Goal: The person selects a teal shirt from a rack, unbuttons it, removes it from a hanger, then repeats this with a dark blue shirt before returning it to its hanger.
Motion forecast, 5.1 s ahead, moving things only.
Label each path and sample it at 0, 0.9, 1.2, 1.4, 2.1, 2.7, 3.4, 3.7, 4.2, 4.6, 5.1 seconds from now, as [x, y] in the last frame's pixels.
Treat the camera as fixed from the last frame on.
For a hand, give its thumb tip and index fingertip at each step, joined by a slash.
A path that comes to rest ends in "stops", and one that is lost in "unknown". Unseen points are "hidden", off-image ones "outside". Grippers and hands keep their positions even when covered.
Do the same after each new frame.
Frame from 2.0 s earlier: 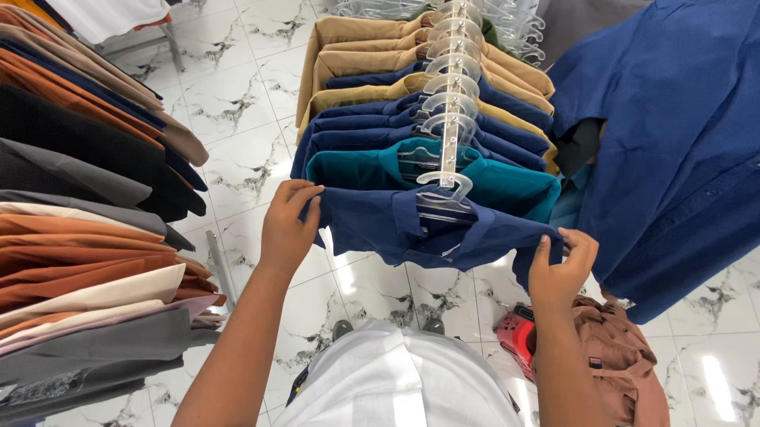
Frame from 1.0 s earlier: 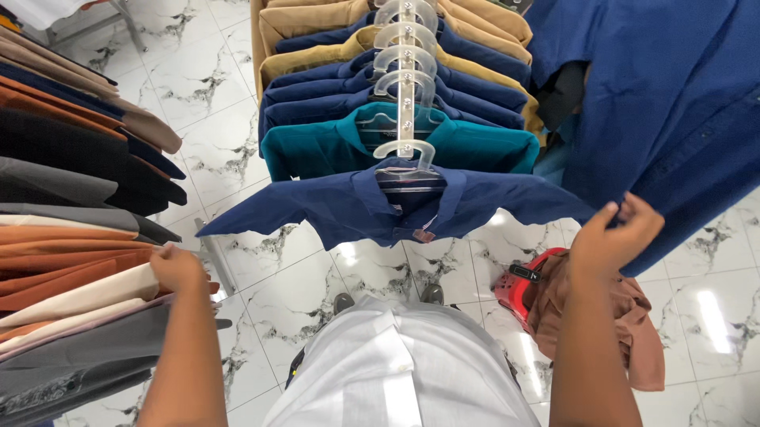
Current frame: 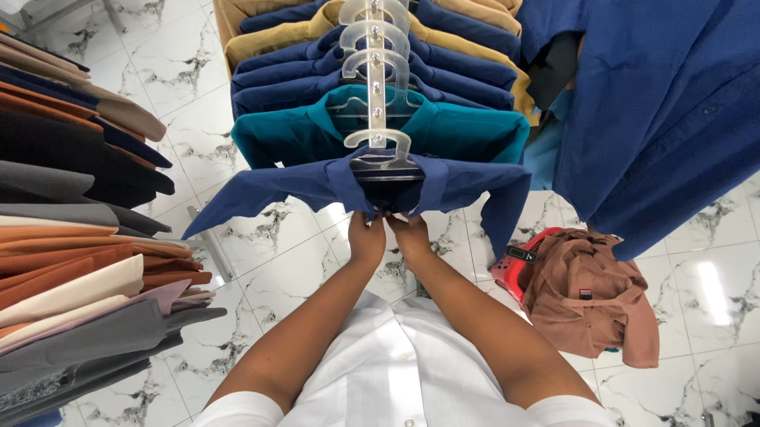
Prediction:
dark blue short-sleeved shirt: [380, 192] [390, 207] [387, 200] [386, 199] [388, 203] [388, 203] [389, 203] [388, 203] [390, 203] [390, 206] [386, 201]
left hand: [376, 214]/[373, 202] [401, 238]/[390, 249] [390, 234]/[389, 235] [385, 228]/[385, 228] [388, 231]/[389, 230] [394, 239]/[392, 234] [394, 243]/[396, 235] [390, 241]/[391, 236] [388, 238]/[393, 235] [385, 239]/[394, 237] [378, 236]/[384, 247]
right hand: [387, 210]/[399, 197] [409, 234]/[406, 236] [411, 232]/[407, 236] [410, 231]/[405, 235] [408, 230]/[402, 235] [400, 240]/[403, 237] [403, 240]/[406, 238] [396, 244]/[398, 244] [401, 238]/[399, 243] [401, 241]/[404, 239] [393, 248]/[393, 248]

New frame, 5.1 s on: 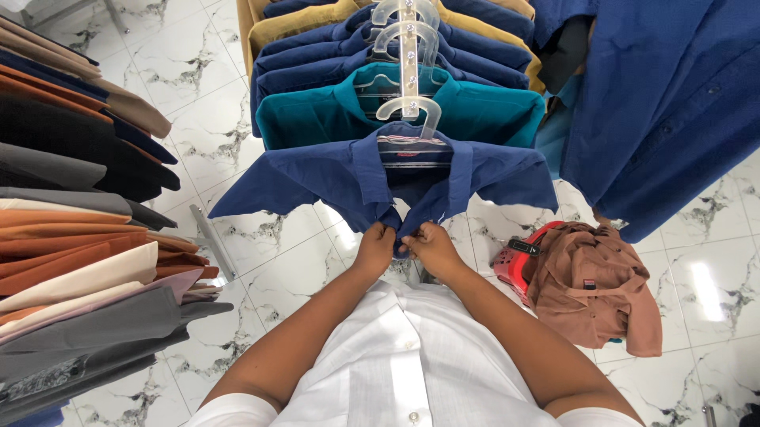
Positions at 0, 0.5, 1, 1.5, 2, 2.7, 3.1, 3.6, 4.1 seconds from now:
left hand: [386, 224]/[392, 236] [394, 224]/[398, 230] [394, 225]/[385, 224] [385, 215]/[376, 208] [406, 227]/[404, 228] [392, 204]/[382, 204] [386, 188]/[369, 190] [400, 219]/[400, 214] [394, 217]/[393, 213]
right hand: [403, 236]/[402, 236] [406, 231]/[403, 230] [425, 215]/[424, 232] [422, 222]/[422, 216] [418, 229]/[416, 220] [414, 232]/[412, 225] [409, 233]/[409, 218] [417, 220]/[418, 227] [416, 218]/[415, 214]

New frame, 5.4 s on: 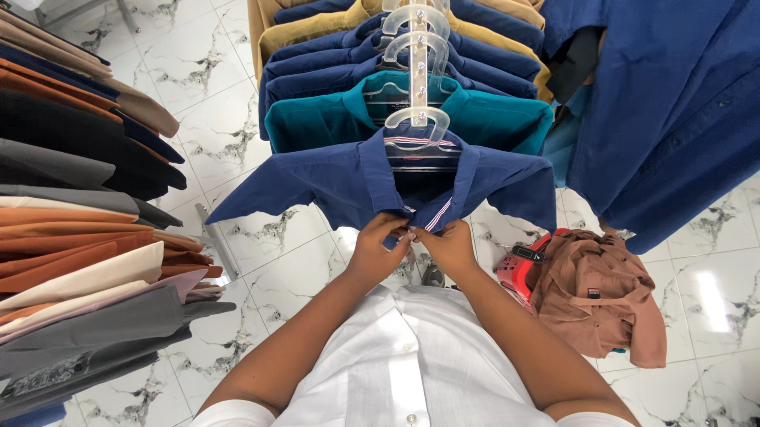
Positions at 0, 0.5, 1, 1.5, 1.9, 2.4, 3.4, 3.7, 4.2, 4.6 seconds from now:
left hand: [411, 233]/[409, 223] [402, 226]/[407, 226] [398, 219]/[406, 224] [396, 217]/[396, 221] [396, 195]/[389, 197] [405, 202]/[404, 197] [406, 206]/[406, 220] [409, 202]/[408, 223] [411, 204]/[416, 211] [410, 207]/[414, 219]
right hand: [417, 229]/[418, 231] [413, 228]/[417, 239] [415, 221]/[413, 226] [418, 218]/[425, 207] [426, 216]/[424, 208] [424, 213]/[426, 206] [426, 211]/[427, 208] [428, 211]/[426, 212] [426, 213]/[423, 214] [421, 216]/[422, 212]

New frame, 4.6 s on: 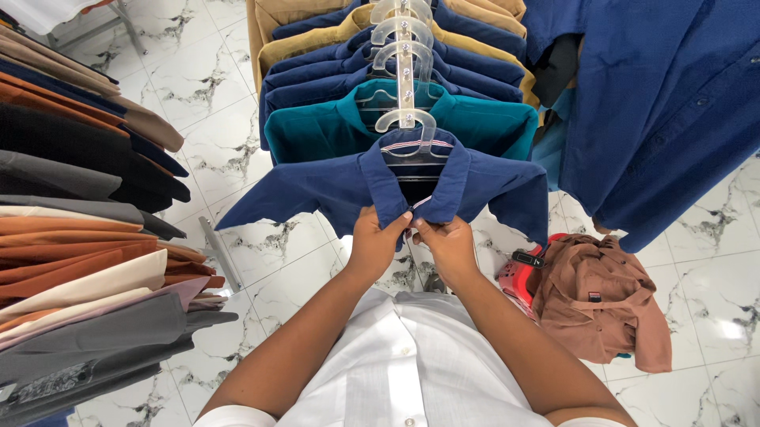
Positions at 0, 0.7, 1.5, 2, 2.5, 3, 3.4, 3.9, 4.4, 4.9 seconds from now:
left hand: [405, 212]/[409, 223] [398, 213]/[405, 222] [407, 210]/[403, 219] [411, 218]/[414, 220] [408, 212]/[406, 204] [400, 190]/[396, 188] [403, 200]/[406, 208] [403, 205]/[409, 205] [408, 210]/[412, 204] [412, 206]/[417, 216]
right hand: [417, 221]/[418, 217] [419, 215]/[415, 212] [419, 219]/[416, 213] [418, 216]/[417, 211] [417, 200]/[410, 203] [413, 217]/[410, 210] [414, 210]/[411, 204] [418, 212]/[416, 205] [417, 217]/[416, 211] [418, 214]/[419, 213]

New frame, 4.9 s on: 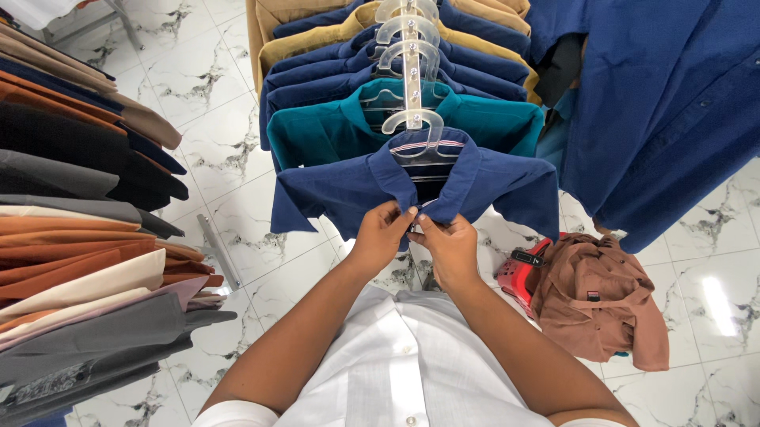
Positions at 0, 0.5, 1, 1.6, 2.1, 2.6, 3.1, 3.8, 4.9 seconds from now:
left hand: [414, 206]/[419, 217] [409, 209]/[414, 213] [412, 222]/[416, 213] [405, 208]/[409, 200] [401, 203]/[408, 205] [407, 205]/[410, 210] [403, 207]/[406, 215] [404, 210]/[411, 212] [331, 163]/[330, 143]
right hand: [420, 215]/[421, 213] [417, 213]/[419, 213] [417, 211]/[417, 212] [409, 207]/[410, 215] [412, 212]/[415, 203] [417, 215]/[419, 211] [413, 215]/[415, 214] [420, 214]/[417, 219] [460, 174]/[474, 155]

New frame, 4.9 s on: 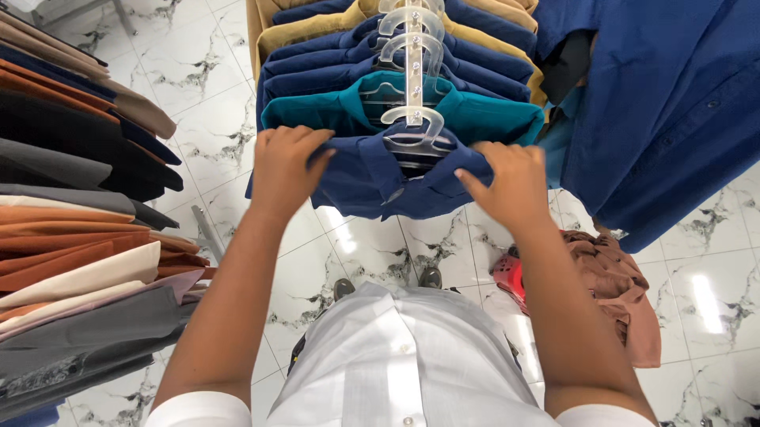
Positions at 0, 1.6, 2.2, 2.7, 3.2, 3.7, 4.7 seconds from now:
dark blue short-sleeved shirt: [401, 181] [407, 190] [401, 201] [381, 230] [392, 236] [409, 289] [413, 304]
left hand: [331, 157]/[331, 136] [264, 198]/[266, 209] [309, 212]/[307, 211] [264, 216]/[276, 217] [303, 303]/[308, 303] [320, 357]/[330, 366] [299, 384]/[304, 379]
right hand: [462, 171]/[477, 152] [475, 207]/[484, 206] [454, 214]/[463, 210] [467, 250]/[471, 248] [474, 308]/[471, 311] [485, 355]/[489, 357] [536, 348]/[530, 369]

